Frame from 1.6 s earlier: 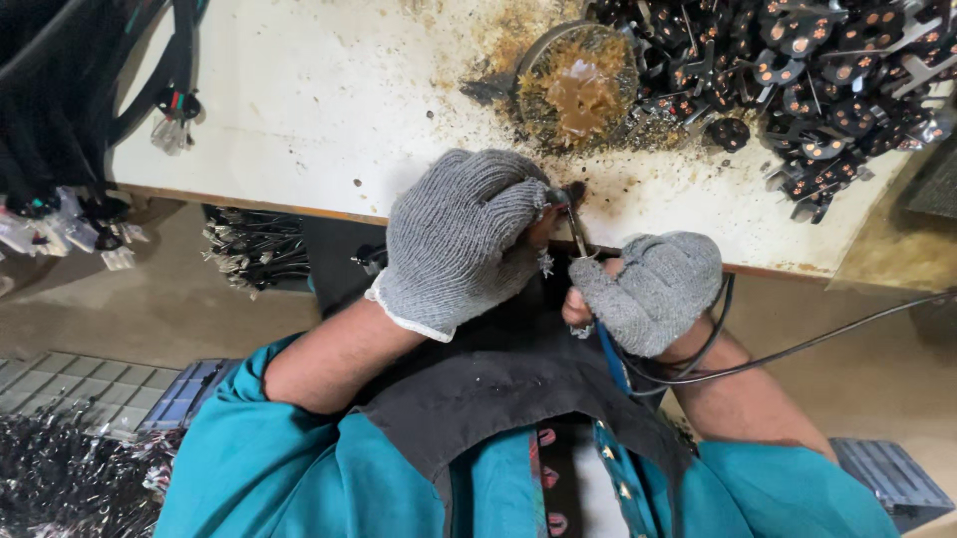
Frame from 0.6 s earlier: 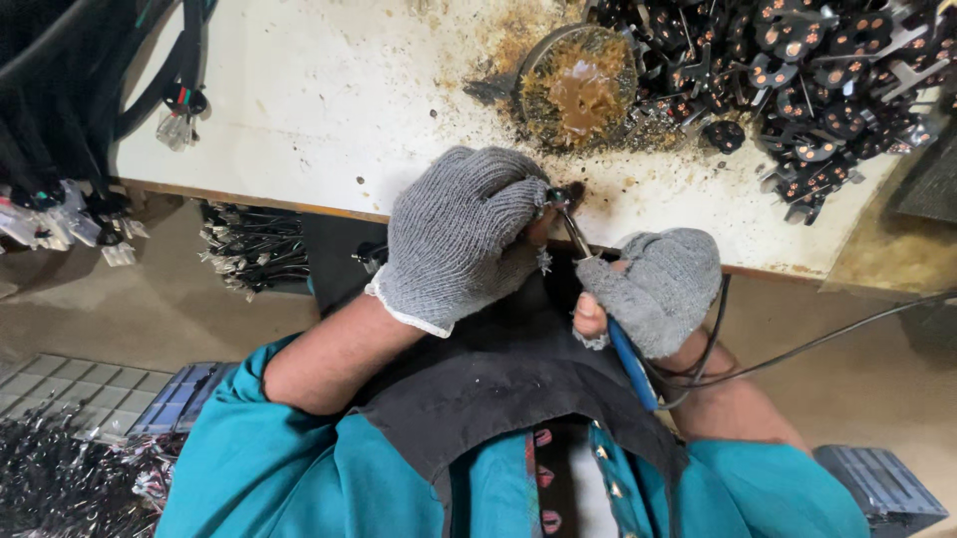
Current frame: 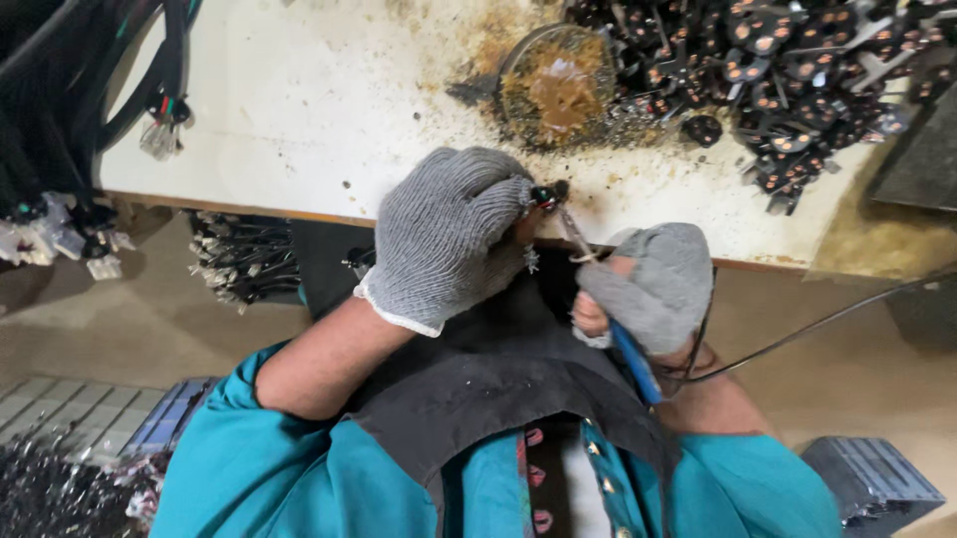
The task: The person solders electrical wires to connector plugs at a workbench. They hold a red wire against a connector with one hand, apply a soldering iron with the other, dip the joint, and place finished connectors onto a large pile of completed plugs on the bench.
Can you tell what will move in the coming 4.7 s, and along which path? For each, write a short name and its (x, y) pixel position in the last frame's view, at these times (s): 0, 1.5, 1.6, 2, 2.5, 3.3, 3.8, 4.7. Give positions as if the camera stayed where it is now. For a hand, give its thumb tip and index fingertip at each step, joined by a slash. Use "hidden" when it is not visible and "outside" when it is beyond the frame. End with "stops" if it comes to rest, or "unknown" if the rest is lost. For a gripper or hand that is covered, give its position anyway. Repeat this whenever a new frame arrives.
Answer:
blue-handled soldering iron: (612, 314) (630, 236) (624, 249) (632, 257) (668, 261) (625, 235) (635, 235) (661, 258)
black cable with red and green wires: (526, 202) (530, 198) (531, 200) (530, 200) (492, 233) hidden hidden hidden
round black connector plug: (549, 194) (552, 195) (552, 195) (556, 196) (580, 216) hidden hidden hidden
black cable with red and green wires: (173, 45) (173, 45) (173, 45) (173, 45) (173, 45) (173, 45) (179, 17) (267, 336)
round black connector plug: (701, 130) (591, 181) (595, 179) (588, 188) (589, 188) (569, 192) (562, 190) (559, 198)
left hand: (528, 221)/(525, 197) (527, 218)/(520, 204) (528, 219)/(521, 204) (516, 227)/(514, 208) (478, 274)/(475, 209) (561, 309)/(582, 278) (211, 106)/(151, 100) (311, 274)/(298, 242)
right hand: (583, 284)/(605, 293) (592, 205)/(600, 205) (574, 206)/(577, 223) (580, 203)/(594, 194) (583, 231)/(601, 197) (586, 202)/(586, 209) (561, 206)/(582, 203) (585, 235)/(598, 217)

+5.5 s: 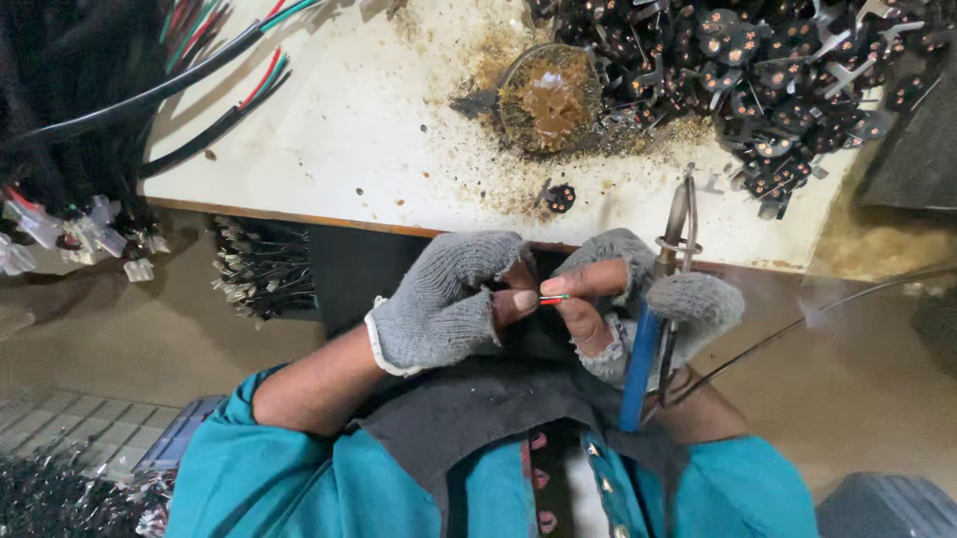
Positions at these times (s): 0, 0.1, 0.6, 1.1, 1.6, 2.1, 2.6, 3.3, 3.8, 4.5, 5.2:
blue-handled soldering iron: (659, 299) (661, 299) (673, 270) (672, 270) (653, 227) (623, 236) (630, 289) (608, 298) (601, 296) stops
black cable with red and green wires: (501, 296) (499, 294) (493, 287) (486, 288) (451, 118) (446, 170) (502, 222) stops
left hand: (522, 307)/(511, 308) (520, 312)/(504, 305) (548, 309)/(526, 282) (532, 291)/(521, 268) (507, 128)/(480, 103) (516, 170)/(493, 161) (528, 247)/(528, 214) (533, 240)/(525, 195) (536, 238)/(524, 197) stops
right hand: (563, 302)/(560, 288) (558, 303)/(558, 289) (572, 281)/(581, 267) (576, 272)/(588, 264) (580, 205)/(597, 193) (556, 214)/(569, 194) (581, 297)/(611, 255) (576, 274)/(591, 287) (570, 277)/(588, 298) (576, 281)/(588, 297) (572, 291)/(580, 282)

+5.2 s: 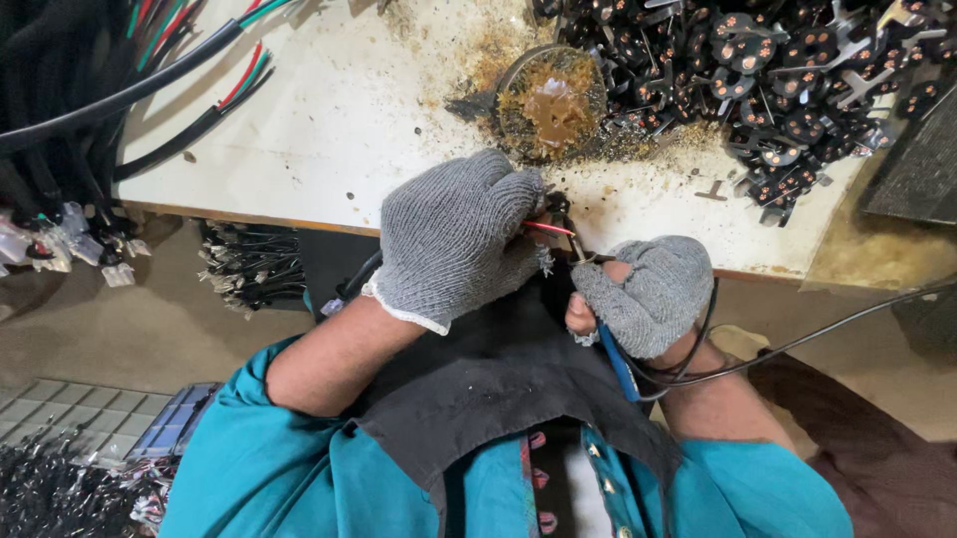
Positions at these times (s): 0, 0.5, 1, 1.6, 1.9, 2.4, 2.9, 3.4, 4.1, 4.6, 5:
blue-handled soldering iron: (595, 302) (652, 256) (652, 244) (658, 265) (673, 255) (674, 265) (671, 273) (700, 252) (695, 251) (660, 275) (618, 257)
black cable with red and green wires: (505, 226) (506, 225) (510, 226) (519, 254) (520, 252) (518, 264) (510, 274) (430, 123) (440, 122) (474, 273) (498, 283)
round black connector plug: (555, 205) (555, 205) (554, 208) (568, 219) (571, 212) (566, 205) (549, 214) (475, 20) (486, 13) (549, 228) (551, 249)
left hand: (542, 243)/(529, 201) (538, 241)/(527, 208) (538, 252)/(533, 201) (540, 264)/(533, 242) (537, 269)/(530, 243) (542, 283)/(541, 257) (552, 278)/(529, 273) (489, 128)/(467, 130) (503, 119)/(471, 120) (526, 309)/(504, 293) (523, 326)/(516, 296)
right hand: (571, 295)/(580, 286) (616, 226)/(632, 212) (576, 212)/(615, 199) (563, 260)/(592, 249) (576, 259)/(646, 225) (574, 277)/(604, 254) (580, 264)/(592, 253) (617, 201)/(625, 212) (609, 202)/(622, 205) (556, 250)/(592, 208) (570, 251)/(562, 237)

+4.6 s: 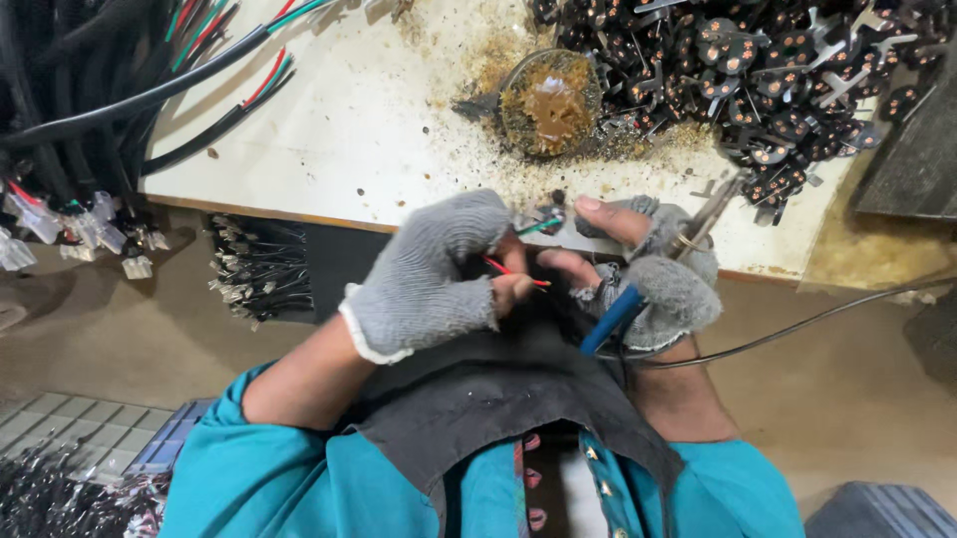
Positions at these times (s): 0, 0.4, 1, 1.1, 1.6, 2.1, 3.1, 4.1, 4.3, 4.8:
blue-handled soldering iron: (658, 269) (617, 250) (622, 234) (620, 236) (621, 242) (613, 303) (612, 307) (661, 303) (824, 202) (773, 139)
black cable with red and green wires: (476, 262) (499, 275) (511, 220) (510, 219) (517, 219) (519, 216) (520, 212) (513, 213) stops
round black connector plug: (549, 220) (551, 244) (544, 199) (544, 199) (544, 202) (548, 202) (548, 200) (546, 202) stops
left hand: (526, 296)/(504, 282) (523, 316)/(517, 285) (516, 245)/(515, 208) (520, 240)/(515, 206) (529, 220)/(520, 205) (529, 222)/(524, 195) (533, 218)/(525, 193) (523, 228)/(514, 216) (532, 215)/(513, 207) (523, 213)/(509, 202)
right hand: (557, 247)/(591, 204) (570, 246)/(562, 232) (568, 223)/(565, 194) (565, 226)/(562, 197) (575, 236)/(567, 201) (579, 285)/(589, 271) (578, 293)/(591, 269) (640, 290)/(661, 237) (831, 219)/(778, 141) outside/(888, 53)

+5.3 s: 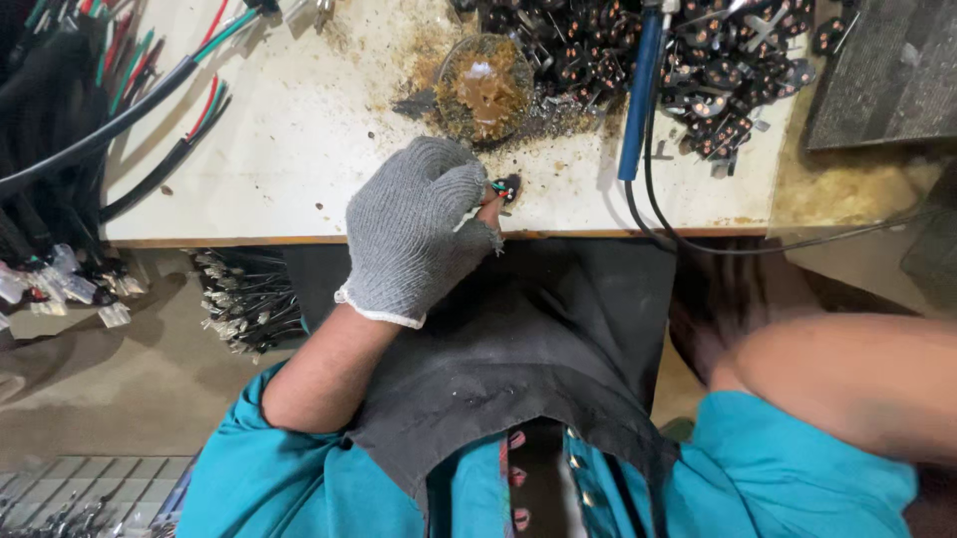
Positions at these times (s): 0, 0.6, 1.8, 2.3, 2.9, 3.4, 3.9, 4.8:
blue-handled soldering iron: (652, 37) (652, 37) (627, 221) (606, 205) (575, 212) (615, 194) (758, 113) (610, 220)
black cable with red and green wires: (478, 202) (482, 200) (475, 200) (475, 197) (450, 203) hidden hidden hidden
left hand: (497, 201)/(478, 194) (496, 204)/(479, 196) (495, 204)/(480, 192) (491, 202)/(474, 192) (445, 235)/(439, 196) outside (484, 268)/(471, 249) (499, 255)/(508, 223)
right hand: outside (586, 275)/(572, 174) (626, 252)/(619, 195) (548, 223)/(555, 207) (528, 196)/(515, 178) (551, 182)/(557, 163) (646, 113)/(729, 75) (543, 253)/(546, 234)

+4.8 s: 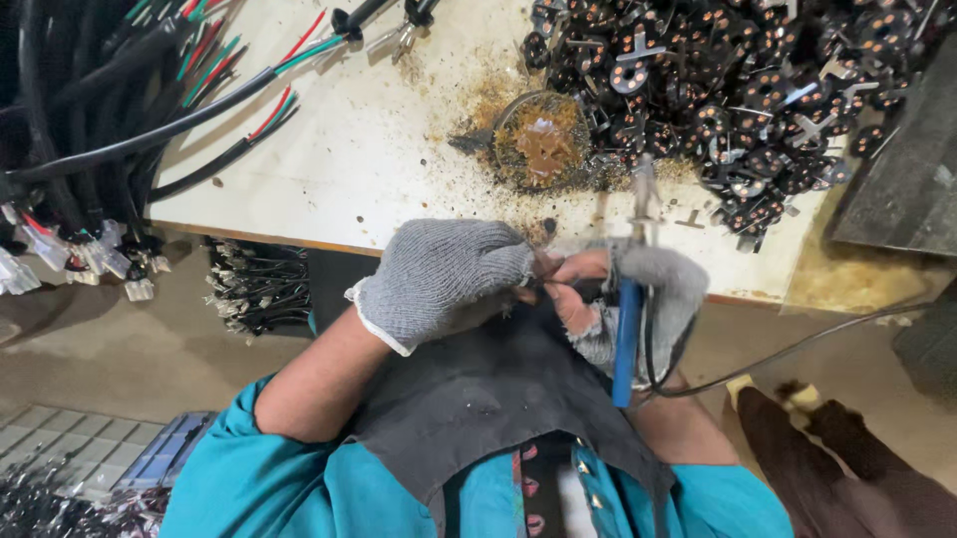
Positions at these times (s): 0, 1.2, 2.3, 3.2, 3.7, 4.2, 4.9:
blue-handled soldering iron: (632, 281) (617, 244) (624, 275) (642, 275) (650, 266) (668, 283) (613, 258)
black cable with red and green wires: (158, 136) (158, 136) (491, 276) (495, 266) (488, 286) (481, 286) (452, 163)
left hand: (521, 295)/(535, 268) (333, 191)/(313, 193) (526, 298)/(510, 255) (515, 270)/(513, 274) (531, 302)/(528, 277) (526, 280)/(501, 273) (518, 173)/(484, 154)
right hand: (562, 298)/(567, 281) (539, 238)/(572, 237) (550, 270)/(552, 254) (563, 276)/(569, 264) (561, 277)/(570, 266) (580, 278)/(595, 271) (555, 244)/(572, 238)

